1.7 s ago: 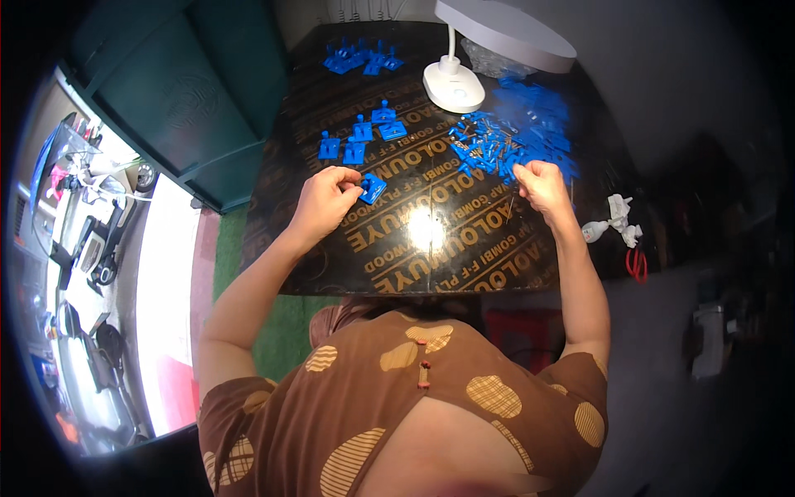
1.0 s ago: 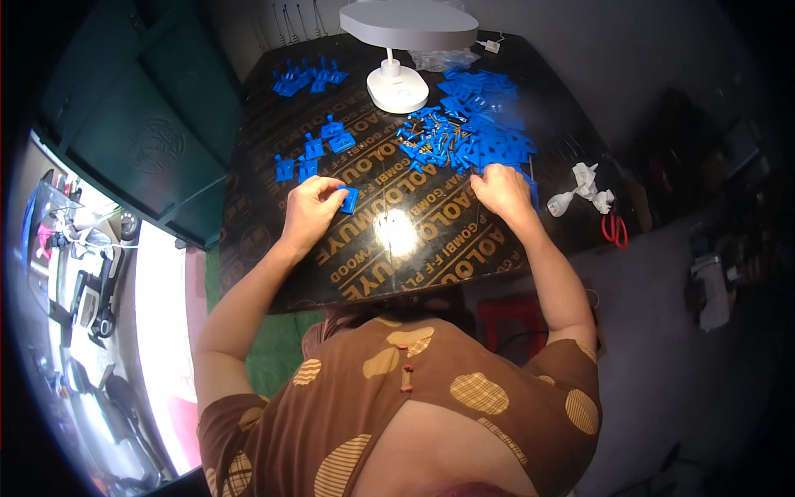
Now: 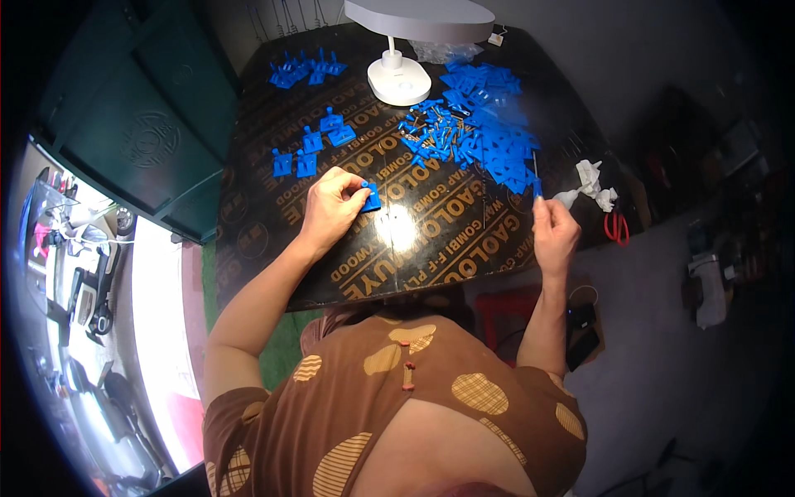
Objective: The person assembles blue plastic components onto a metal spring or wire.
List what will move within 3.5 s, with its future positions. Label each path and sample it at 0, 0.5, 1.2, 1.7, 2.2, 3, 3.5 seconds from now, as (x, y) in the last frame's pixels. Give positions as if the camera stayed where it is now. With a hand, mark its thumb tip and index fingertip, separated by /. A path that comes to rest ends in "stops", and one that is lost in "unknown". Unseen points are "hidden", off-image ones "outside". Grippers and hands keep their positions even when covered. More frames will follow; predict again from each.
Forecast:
left hand: (366, 193)/(364, 187) (363, 197)/(365, 184) (364, 195)/(366, 187) (358, 196)/(361, 189) (364, 205)/(361, 194) (462, 169)/(454, 162) (459, 168)/(453, 164)
right hand: (538, 199)/(538, 211) (577, 214)/(581, 210) (560, 198)/(568, 197) (560, 200)/(568, 203) (573, 224)/(573, 223) (474, 188)/(489, 189) (497, 177)/(501, 184)

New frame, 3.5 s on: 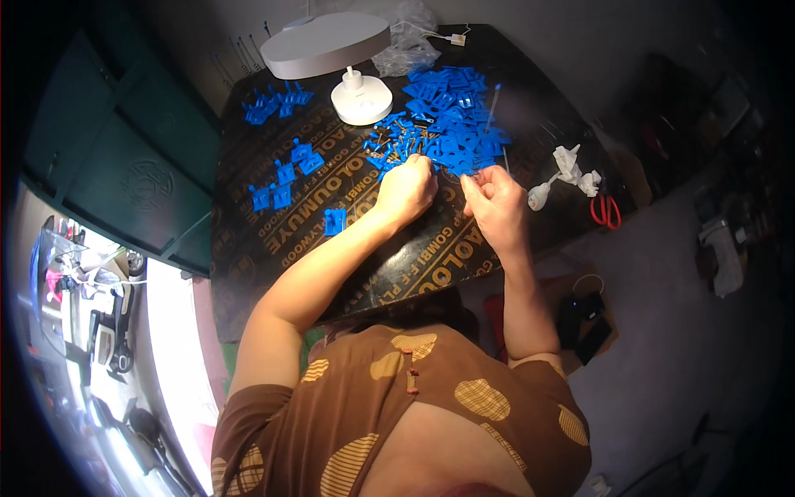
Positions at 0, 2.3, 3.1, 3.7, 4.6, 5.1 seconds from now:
coiled metal spring wire with blue tip: (479, 159) (491, 185) (456, 183) (448, 185) stops
left hand: (430, 177)/(424, 173) (404, 214)/(413, 210) (409, 215)/(417, 214) (402, 208)/(418, 217) stops
right hand: (462, 181)/(469, 187) (458, 193)/(463, 186) (440, 191)/(440, 191) (442, 183)/(442, 191) stops

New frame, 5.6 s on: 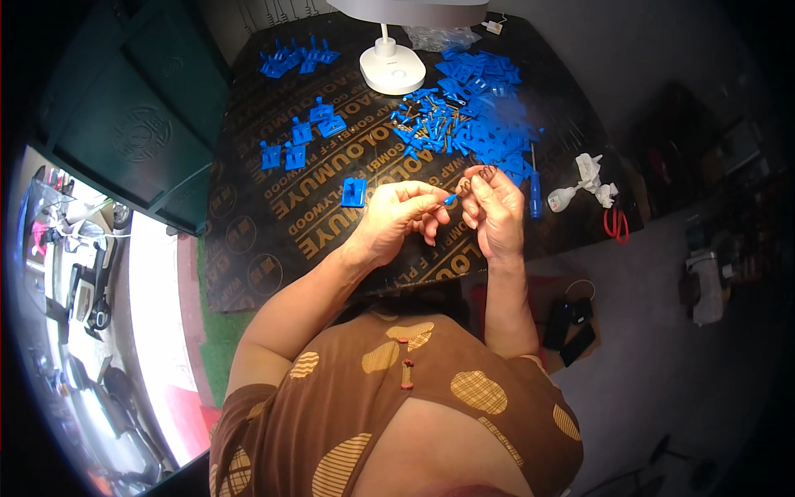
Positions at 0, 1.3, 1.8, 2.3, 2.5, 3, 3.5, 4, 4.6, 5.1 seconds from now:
small blue plastic cone cap: (450, 199) (449, 199) (450, 200) (450, 199) (449, 200) (448, 200) (448, 201) (446, 200) (455, 186) (462, 175)

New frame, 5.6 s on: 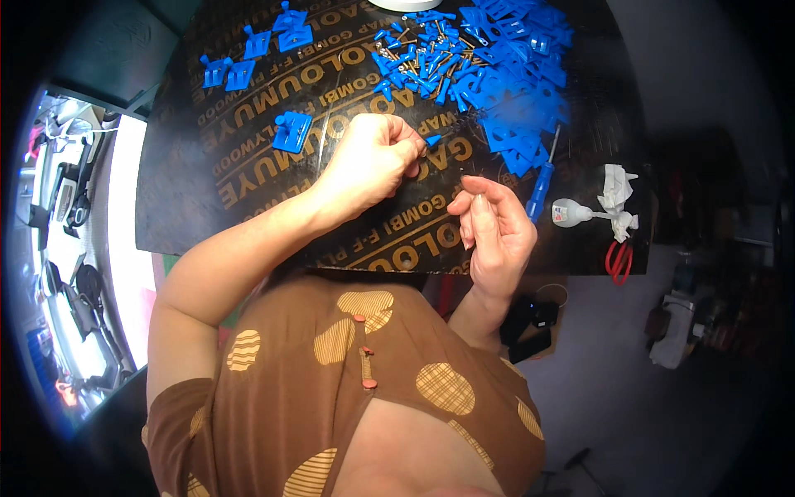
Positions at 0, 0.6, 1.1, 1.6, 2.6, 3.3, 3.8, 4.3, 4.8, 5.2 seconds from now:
coiled metal spring wire with blue tip: (457, 124) (457, 124) (457, 124) (457, 124) (457, 124) (457, 124) (457, 124) (457, 124) (457, 124) (479, 156)
small blue plastic cone cap: (432, 140) (432, 140) (432, 140) (432, 140) (432, 140) (432, 140) (432, 140) (432, 140) (432, 140) (444, 168)
left hand: (423, 145)/(419, 154) (429, 155)/(421, 169) (428, 160)/(417, 180) (426, 166)/(416, 176) (427, 174)/(409, 170) (428, 171)/(406, 168) (433, 181)/(402, 175) (327, 198)/(326, 191) (427, 168)/(411, 159) (421, 181)/(414, 177)
right hand: (477, 200)/(467, 180) (463, 197)/(452, 180) (446, 192)/(441, 170) (448, 186)/(443, 167) (458, 192)/(451, 177) (472, 199)/(463, 186) (496, 212)/(488, 198) (527, 221)/(516, 208) (489, 193)/(478, 183) (478, 172)/(461, 168)

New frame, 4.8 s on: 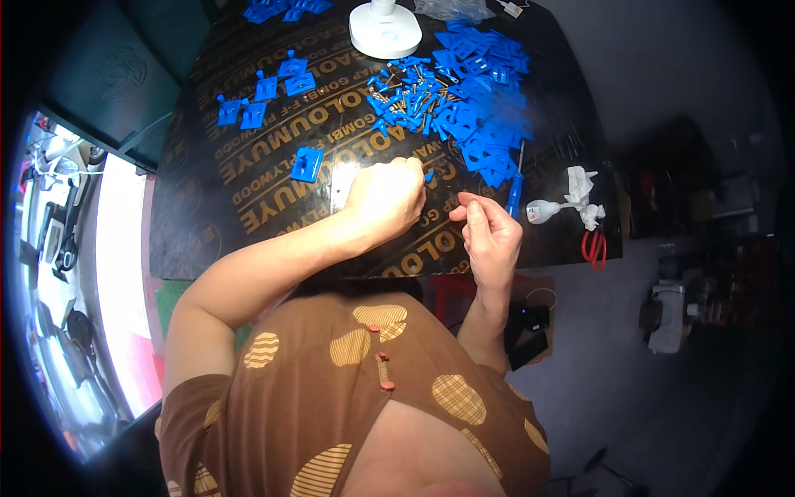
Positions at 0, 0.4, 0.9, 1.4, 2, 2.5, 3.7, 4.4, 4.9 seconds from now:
coiled metal spring wire with blue tip: (452, 163) (462, 171) (478, 190) (477, 193) (476, 198) (478, 197) (488, 212) (478, 211) (472, 205)
small blue plastic cone cap: (430, 178) (436, 184) (435, 214) (430, 221) (434, 226) (431, 224) (436, 240) (433, 235) (433, 226)
left hand: (418, 190)/(405, 183) (417, 199)/(411, 196) (418, 231)/(412, 225) (416, 237)/(405, 234) (418, 244)/(406, 241) (411, 235)/(404, 240) (422, 245)/(412, 258) (424, 240)/(416, 255) (417, 236)/(411, 247)
right hand: (472, 203)/(462, 197) (462, 187)/(447, 186) (470, 192)/(453, 190) (469, 195)/(452, 195) (474, 203)/(453, 200) (470, 200)/(452, 198) (461, 213)/(463, 225) (470, 209)/(466, 235) (468, 209)/(452, 233)

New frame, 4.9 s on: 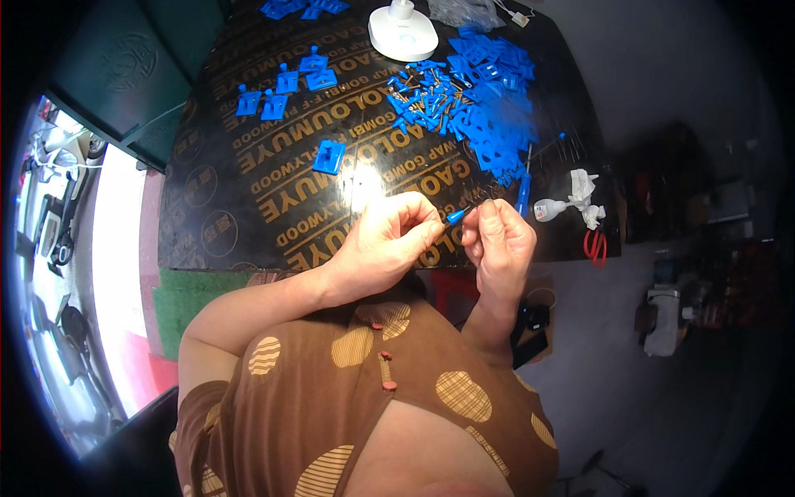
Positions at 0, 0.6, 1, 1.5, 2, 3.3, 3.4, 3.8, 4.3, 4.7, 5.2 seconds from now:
right hand: (487, 202)/(471, 225) (461, 212)/(461, 223) (465, 215)/(459, 225) (474, 215)/(462, 226) (472, 214)/(458, 229) (474, 214)/(457, 221) stops

